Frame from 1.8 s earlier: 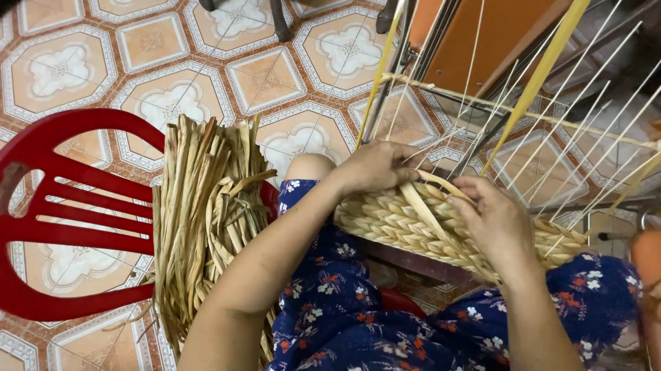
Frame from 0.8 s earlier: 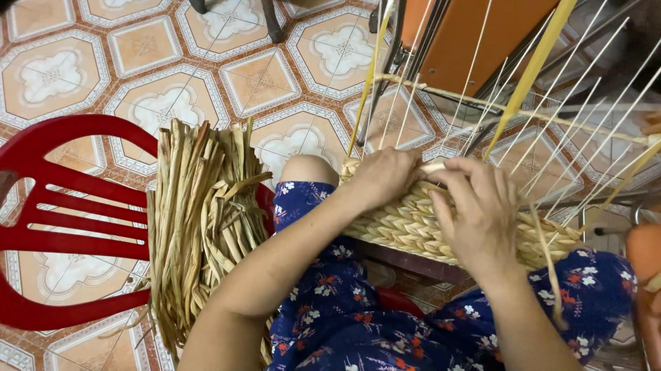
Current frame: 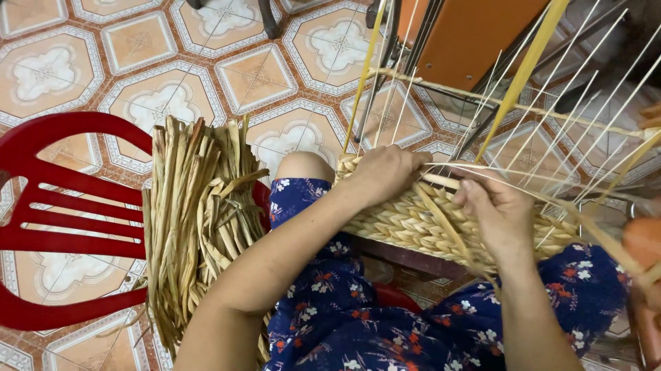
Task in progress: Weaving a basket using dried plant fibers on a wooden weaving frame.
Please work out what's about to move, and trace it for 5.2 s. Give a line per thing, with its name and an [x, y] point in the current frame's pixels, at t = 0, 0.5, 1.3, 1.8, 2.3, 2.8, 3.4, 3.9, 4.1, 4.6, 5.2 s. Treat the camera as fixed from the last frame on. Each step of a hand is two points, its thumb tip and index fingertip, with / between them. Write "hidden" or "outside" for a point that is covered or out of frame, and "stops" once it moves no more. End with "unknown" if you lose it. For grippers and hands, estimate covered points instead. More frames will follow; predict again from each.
dried fiber strand: [444, 181] [434, 189] [440, 192] [443, 193] [449, 192] [460, 194] [524, 129] [481, 190] [469, 202] [557, 258] [561, 243]
dried fiber strand: [444, 222] [443, 221] [514, 162] [528, 175] hidden hidden [460, 222] [470, 246] [469, 245] [455, 216] [478, 149]
left hand: [417, 172]/[419, 166] [425, 167]/[426, 169] [428, 173]/[420, 171] [435, 175]/[429, 177] [427, 167]/[427, 162] [444, 183]/[444, 174] [441, 171]/[436, 177] [459, 190]/[462, 190] [457, 180]/[460, 184] [446, 183]/[458, 158] [454, 172]/[447, 177]
right hand: [471, 177]/[459, 164] [437, 200]/[456, 206] [445, 191]/[447, 188] [461, 190]/[460, 183] [472, 210]/[489, 213] [477, 207]/[482, 202] [486, 173]/[484, 169] [490, 208]/[501, 181] [483, 221]/[505, 218] [460, 239]/[469, 233] [488, 185]/[480, 172]

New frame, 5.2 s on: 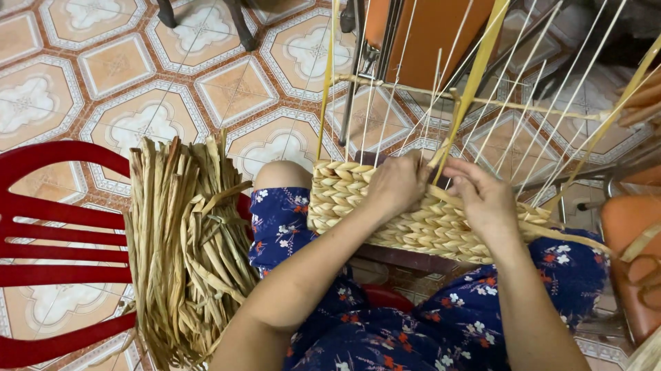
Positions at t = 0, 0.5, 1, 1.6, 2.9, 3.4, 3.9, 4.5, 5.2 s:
dried fiber strand: [537, 229] [463, 219] [466, 221] [466, 221] [504, 244] [459, 218] [509, 245] [513, 248] [577, 287]
dried fiber strand: [446, 144] [454, 195] [472, 197] [474, 197] hidden hidden hidden hidden hidden
long dried fiber strand: hidden hidden hidden hidden hidden [573, 270] [561, 265] [563, 265] [572, 177]
left hand: [426, 168]/[421, 174] [429, 185]/[431, 182] [264, 174]/[264, 160] [172, 208]/[165, 209] [421, 192]/[424, 184] [424, 179]/[419, 185] [426, 179]/[423, 188] [431, 179]/[430, 187] [442, 194]/[443, 185]
right hand: [459, 179]/[451, 166] [486, 192]/[478, 185] [500, 199]/[502, 194] [508, 204]/[510, 199] unknown

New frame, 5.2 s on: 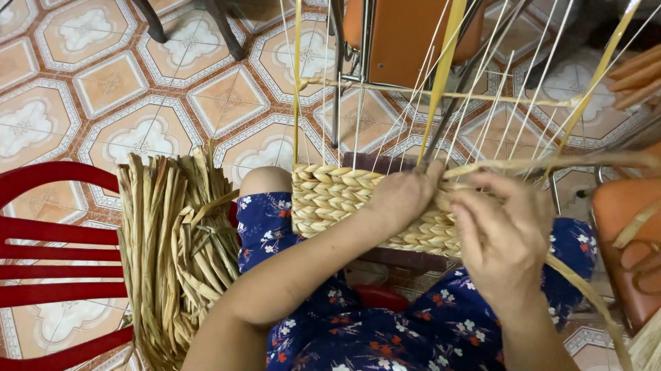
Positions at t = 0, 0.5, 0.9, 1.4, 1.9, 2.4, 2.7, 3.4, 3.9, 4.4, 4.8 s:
dried fiber strand: [568, 273] [448, 239] [473, 264] [446, 204] [544, 142] [479, 179] [471, 196] [469, 207] [469, 215] [495, 248] [480, 233]
long dried fiber strand: [547, 162] [495, 93] [463, 191] [551, 220] [558, 212] [443, 207] [475, 250] [595, 222] [547, 133] [487, 198] [488, 196]
left hand: [426, 187]/[426, 178] [427, 178]/[424, 176] [438, 180]/[443, 178] [437, 185]/[440, 176] [441, 184]/[427, 186] [438, 180]/[441, 181] [454, 186]/[457, 181] [459, 188]/[458, 183] [452, 182]/[447, 185] [466, 184]/[469, 182] [447, 184]/[454, 168]
right hand: [453, 200]/[458, 189] [452, 181]/[445, 177] [471, 203]/[482, 198] [457, 219]/[453, 196] [458, 186]/[460, 187] [475, 204]/[465, 193] [468, 204]/[478, 190] [483, 210]/[485, 204] [474, 175]/[472, 171] [500, 199]/[508, 194] [499, 210]/[508, 211]

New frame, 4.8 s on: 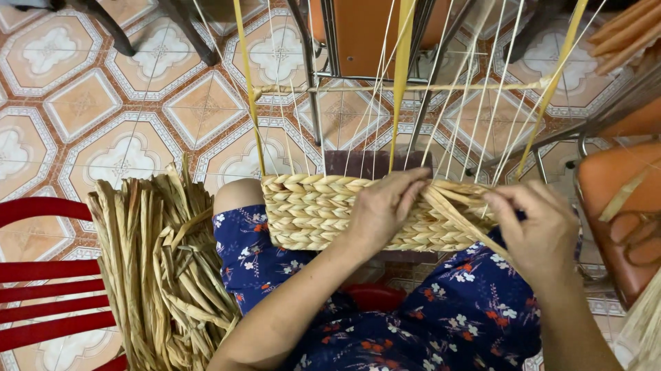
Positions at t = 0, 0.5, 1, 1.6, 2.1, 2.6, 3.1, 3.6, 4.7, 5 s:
dried fiber strand: [465, 225] [591, 228] [548, 163] [477, 191] [472, 190] [561, 246] [518, 232] [485, 221] [490, 191] [559, 137]
long dried fiber strand: [465, 190] [471, 202] [477, 214] [492, 235] [482, 223] [458, 198] [516, 137] [556, 164] hidden hidden
left hand: [422, 181]/[427, 164] [462, 186]/[450, 184] [440, 184]/[434, 190] [465, 185]/[469, 182] [459, 176]/[459, 182] [457, 171]/[457, 172] [463, 180]/[449, 181] [463, 179]/[455, 186] [475, 192]/[472, 191] [469, 178]/[463, 182]
right hand: [478, 202]/[488, 202] [475, 196]/[477, 184] [483, 160]/[476, 153] [494, 198]/[501, 184] [483, 202]/[495, 206] [463, 210]/[468, 205] [485, 184]/[488, 177] [485, 190]/[490, 174] [487, 198]/[485, 191] [497, 185]/[498, 186]

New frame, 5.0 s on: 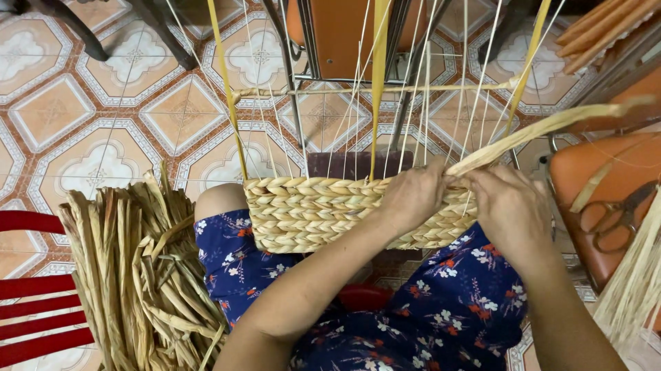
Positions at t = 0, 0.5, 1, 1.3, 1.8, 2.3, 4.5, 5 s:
partly woven basket on frame: [367, 213] [363, 213] [366, 213] [364, 213] [366, 214] [367, 214] [379, 206] [364, 217]
dried fiber strand: [527, 134] [539, 151] [472, 183] [539, 201] [480, 192] [488, 203] [466, 222] [466, 222]
long dried fiber strand: hidden hidden hidden [472, 196] [497, 167] [499, 143] hidden hidden
left hand: [446, 176]/[440, 180] [442, 176]/[442, 179] [459, 168]/[454, 168] [458, 174]/[456, 161] [469, 178]/[457, 176] [462, 168]/[468, 169] [122, 243]/[120, 249] [136, 229]/[135, 226]
right hand: [472, 182]/[473, 183] [495, 178]/[485, 175] [490, 189]/[502, 185] [479, 214]/[486, 202] [498, 175]/[497, 163] [489, 175]/[496, 157] [512, 175]/[507, 177] [499, 184]/[495, 180]

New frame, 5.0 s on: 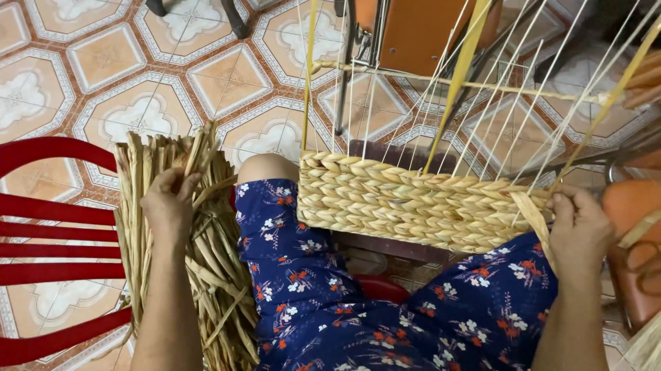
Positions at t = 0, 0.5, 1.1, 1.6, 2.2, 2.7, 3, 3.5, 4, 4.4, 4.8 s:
partly woven basket on frame: [418, 206] [416, 205] [413, 203] [407, 204] [409, 203] [405, 206] stops
dried fiber strand: [535, 222] [535, 222] [535, 222] [580, 254] [592, 254] [571, 216] outside [590, 111] outside outside [631, 193]
dried fiber strand: [192, 165] [289, 235] [486, 263] outside outside outside outside outside [606, 236] [621, 254] [585, 205]
left hand: [191, 178]/[189, 175] [350, 202]/[354, 197] [494, 207]/[492, 199] [535, 189]/[534, 184] [558, 197]/[538, 198] [524, 190]/[540, 179] [557, 206]/[535, 199] [535, 185]/[539, 182] [552, 171]/[556, 166] [546, 207]/[563, 207] [563, 193]/[558, 179]
right hand: [563, 199]/[558, 195] [603, 210]/[598, 196] outside [561, 200]/[559, 193] [534, 195]/[536, 188] [563, 237]/[566, 223] [571, 183]/[584, 176] [582, 167]/[591, 144] [607, 211]/[602, 207] outside [571, 214]/[580, 194]

